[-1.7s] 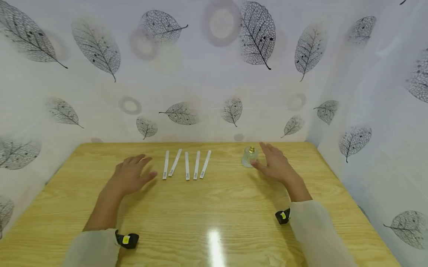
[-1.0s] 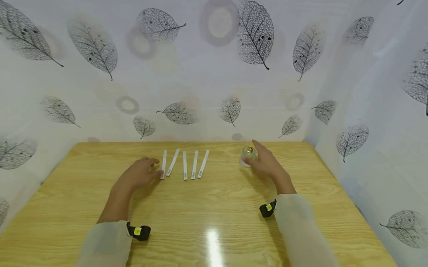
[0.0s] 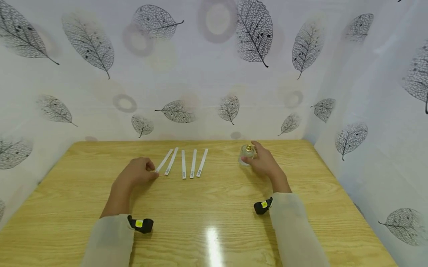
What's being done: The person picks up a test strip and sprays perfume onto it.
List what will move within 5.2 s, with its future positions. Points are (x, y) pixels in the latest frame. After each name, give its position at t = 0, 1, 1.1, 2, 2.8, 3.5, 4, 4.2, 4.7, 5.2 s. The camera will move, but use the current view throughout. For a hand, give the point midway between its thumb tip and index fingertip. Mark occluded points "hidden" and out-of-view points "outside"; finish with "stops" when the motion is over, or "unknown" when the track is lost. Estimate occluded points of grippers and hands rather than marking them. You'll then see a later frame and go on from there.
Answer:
glass perfume bottle with gold sprayer: (247, 154) (247, 155) (247, 155) (247, 146) (241, 137) (240, 138) (239, 140) (235, 143) stops
white paper test strip: (164, 161) (165, 161) (165, 161) (166, 158) (187, 147) (199, 146) (203, 145) (206, 145) (211, 142) (220, 146)
left hand: (155, 174) (154, 175) (154, 174) (155, 166) (177, 157) (188, 157) (193, 156) (198, 157) (201, 157) (210, 161)
right hand: (247, 149) (246, 151) (246, 151) (244, 142) (237, 135) (238, 132) (235, 136) (232, 139) stops

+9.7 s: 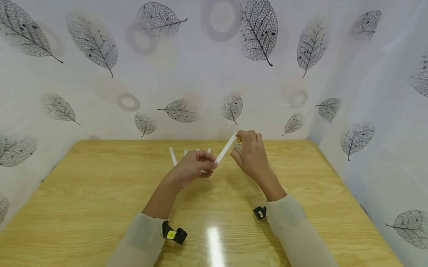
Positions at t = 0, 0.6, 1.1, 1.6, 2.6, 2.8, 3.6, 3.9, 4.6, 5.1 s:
white paper test strip: (226, 148) (225, 147) (226, 147) (226, 147) (227, 149) (227, 149) (204, 134) (190, 129) (152, 125) (132, 135)
left hand: (216, 164) (215, 163) (216, 164) (216, 164) (217, 164) (217, 164) (195, 152) (183, 147) (150, 142) (133, 147)

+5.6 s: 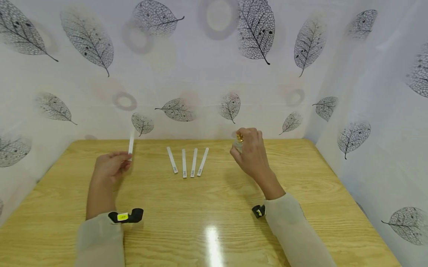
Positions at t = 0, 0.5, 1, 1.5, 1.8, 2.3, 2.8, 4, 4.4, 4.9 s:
white paper test strip: (132, 144) (139, 150) (139, 154) stops
left hand: (131, 155) (132, 162) (133, 167) (133, 169) (132, 166) (145, 159) (160, 160) (169, 172) (163, 172) (166, 169)

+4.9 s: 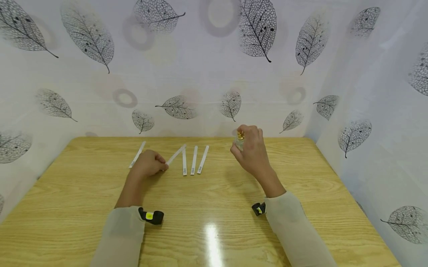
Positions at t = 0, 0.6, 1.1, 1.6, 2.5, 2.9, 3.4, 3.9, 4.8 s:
white paper test strip: (175, 155) (182, 145) (190, 142) (199, 145) (220, 144) stops
left hand: (166, 166) (172, 158) (182, 153) (192, 153) (206, 159) stops

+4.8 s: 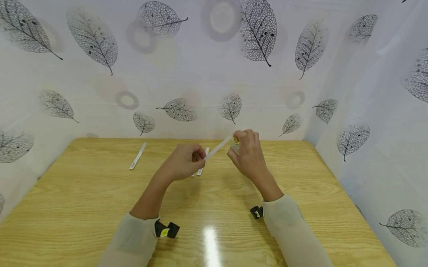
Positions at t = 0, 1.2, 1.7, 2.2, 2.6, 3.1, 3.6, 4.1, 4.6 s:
white paper test strip: (219, 147) (218, 147) (218, 148) (218, 148) (218, 148) (216, 146) (212, 144) (195, 143) (179, 134)
left hand: (205, 162) (204, 161) (204, 162) (204, 162) (204, 161) (202, 160) (199, 158) (188, 152) (170, 148)

